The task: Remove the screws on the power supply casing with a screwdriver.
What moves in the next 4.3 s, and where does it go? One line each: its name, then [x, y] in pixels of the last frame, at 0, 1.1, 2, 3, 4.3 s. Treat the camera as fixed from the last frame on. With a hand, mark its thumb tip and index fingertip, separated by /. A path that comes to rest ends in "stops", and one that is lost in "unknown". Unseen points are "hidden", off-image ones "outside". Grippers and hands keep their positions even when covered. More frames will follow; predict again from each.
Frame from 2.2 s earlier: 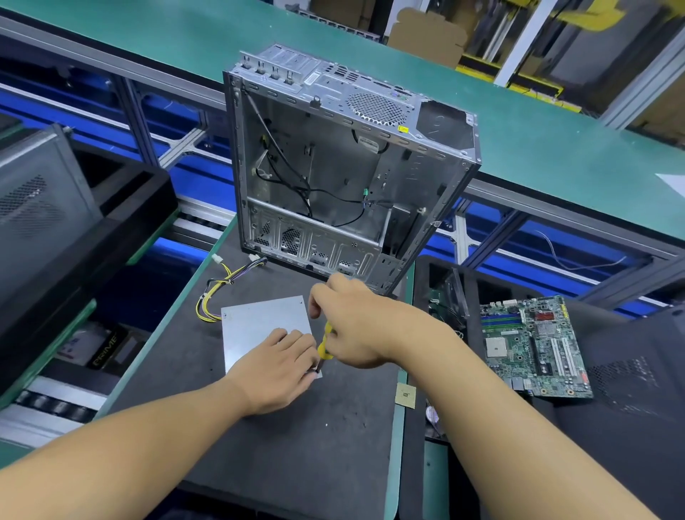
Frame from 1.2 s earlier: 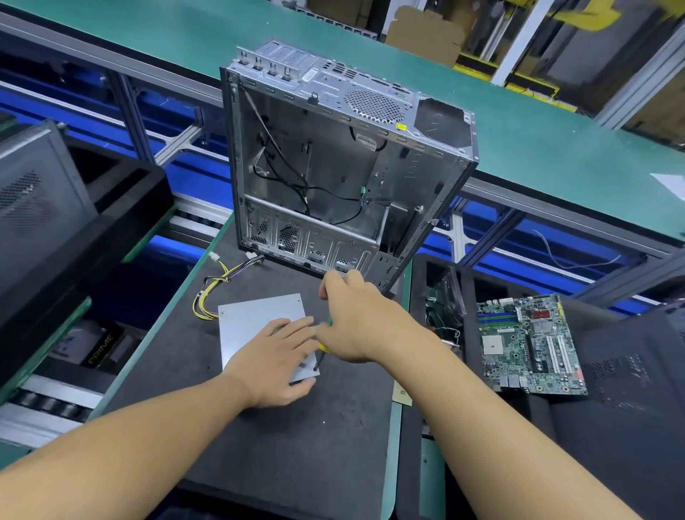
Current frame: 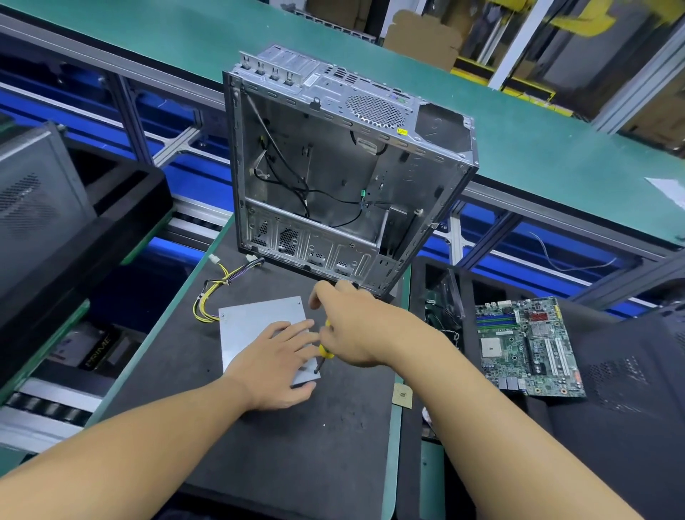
left hand: [314, 386]/[311, 364] [312, 381]/[312, 359] [313, 387]/[310, 365] [313, 386]/[311, 366] [311, 372]/[307, 363]
right hand: [329, 327]/[317, 309] [323, 322]/[328, 311] [329, 312]/[340, 311] [326, 311]/[334, 300] [325, 314]/[325, 303]

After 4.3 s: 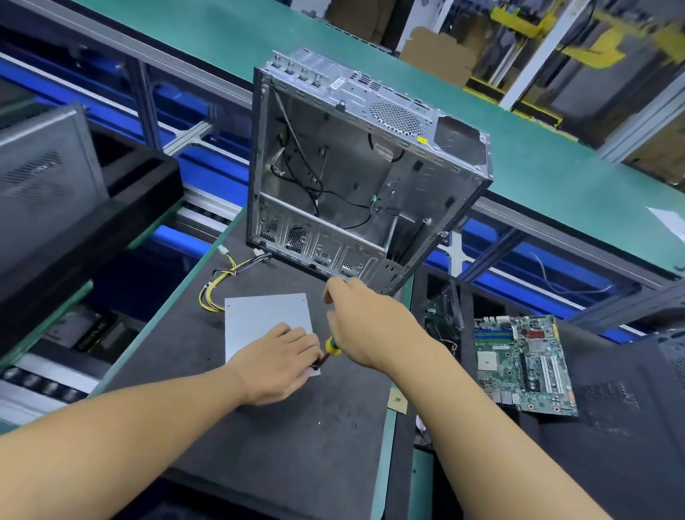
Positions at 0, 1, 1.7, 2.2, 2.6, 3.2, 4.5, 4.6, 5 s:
grey metal power supply: [268, 330] [268, 330] [268, 330] [271, 345] [288, 342] [302, 337] stops
green and yellow screwdriver: [332, 346] [502, 409] [531, 453] [433, 393] [442, 409] [384, 350] [358, 344] [359, 345] [350, 349]
left hand: [312, 370]/[308, 360] [431, 433]/[424, 448] [382, 429]/[392, 408] [279, 394]/[323, 341] [341, 350]/[321, 296] [310, 360]/[326, 352] [334, 368]/[334, 370] stops
right hand: [332, 311]/[333, 300] [523, 390]/[508, 380] [551, 434]/[534, 425] [449, 372]/[435, 372] [442, 384]/[444, 376] [391, 326]/[398, 323] [364, 323]/[373, 316] [367, 323]/[375, 317] [348, 324]/[378, 332]

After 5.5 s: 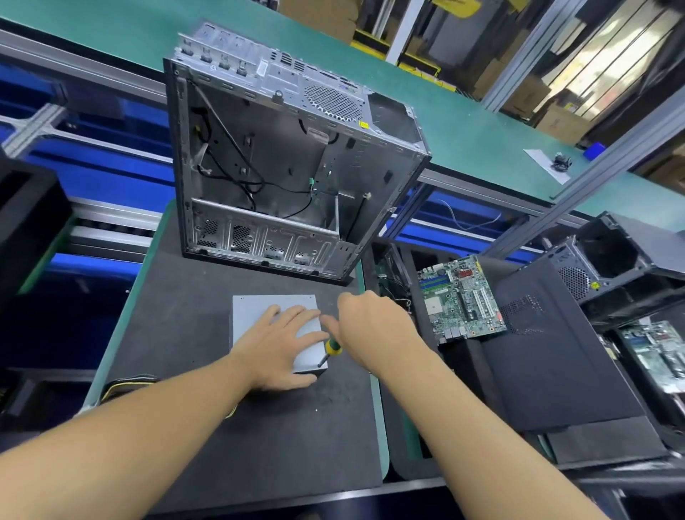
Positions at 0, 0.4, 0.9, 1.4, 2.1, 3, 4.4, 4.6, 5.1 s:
right hand: [329, 315]/[347, 316] [327, 322]/[341, 304] [333, 311]/[345, 306] [331, 306]/[350, 304] [338, 326]/[335, 312] [337, 317]/[340, 305] [341, 301]/[352, 298] [339, 315]/[335, 293] [337, 321]/[336, 302]

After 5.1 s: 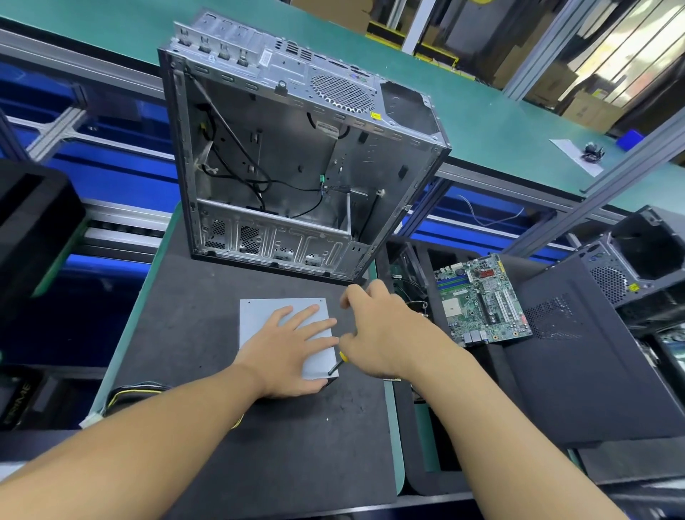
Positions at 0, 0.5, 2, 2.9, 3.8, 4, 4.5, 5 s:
left hand: [328, 378]/[339, 334] [328, 377]/[337, 337] [326, 378]/[318, 358] [328, 375]/[328, 356] [325, 371]/[333, 362] [324, 372]/[330, 372] stops
right hand: [347, 330]/[346, 308] [351, 336]/[347, 313] [359, 324]/[353, 311] [352, 326]/[346, 299] [351, 323]/[354, 303] [360, 314]/[360, 295] [354, 322]/[351, 302] [349, 325]/[348, 311]

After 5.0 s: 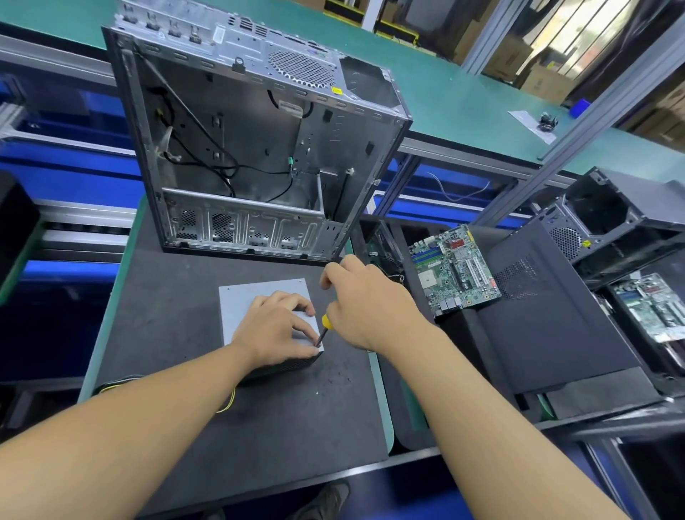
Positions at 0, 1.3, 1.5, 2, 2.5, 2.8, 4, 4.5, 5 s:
grey metal power supply: [269, 324] [269, 324] [269, 324] [269, 324] [269, 324] [269, 324] [273, 320] [257, 322] [238, 303]
green and yellow screwdriver: [326, 323] [339, 328] [357, 306] [451, 350] [518, 375] [521, 343] [327, 366] [322, 354] [322, 354]
left hand: [321, 350]/[318, 347] [322, 352]/[315, 352] [311, 323]/[311, 327] [350, 322]/[351, 335] [430, 377]/[428, 392] [415, 331]/[404, 302] [260, 359]/[283, 277] [247, 314]/[263, 284] [228, 272]/[218, 285]
right hand: [329, 297]/[327, 284] [345, 306]/[338, 298] [369, 288]/[363, 286] [460, 322]/[463, 327] [526, 352]/[524, 354] [514, 322]/[517, 316] [316, 338]/[310, 317] [290, 311]/[289, 287] [267, 279]/[279, 250]

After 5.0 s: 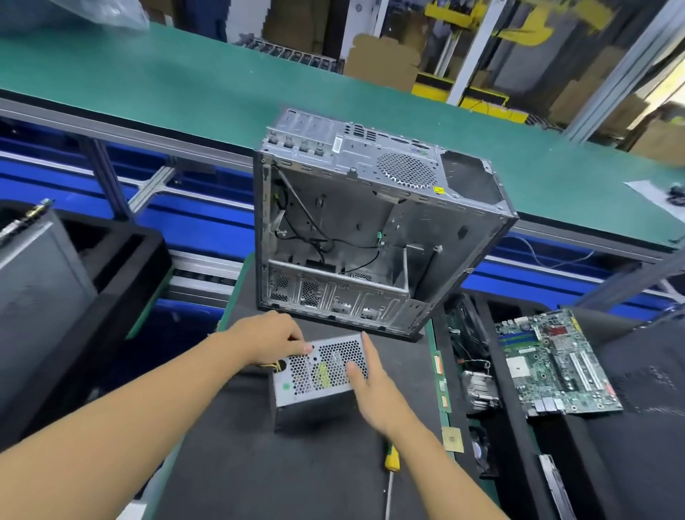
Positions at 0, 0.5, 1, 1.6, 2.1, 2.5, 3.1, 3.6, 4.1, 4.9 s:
grey metal power supply: [318, 380] [321, 384] [318, 403] [308, 427] [315, 416] [320, 419] [314, 398] [325, 403] [322, 391] [259, 366]
left hand: [313, 346]/[301, 355] [310, 386]/[323, 339] [316, 386]/[324, 348] [317, 390]/[308, 375] [307, 481]/[327, 378] [279, 461]/[337, 391] [304, 370]/[296, 382] [305, 383]/[311, 409] [289, 455]/[318, 424] [332, 452]/[347, 424]
right hand: [348, 359]/[362, 328] [334, 410]/[363, 337] [333, 431]/[353, 370] [339, 385]/[337, 396] [334, 398]/[369, 358] [338, 395]/[347, 359] [351, 374]/[342, 369] [316, 369]/[355, 379] [285, 399]/[344, 324] [257, 396]/[226, 301]

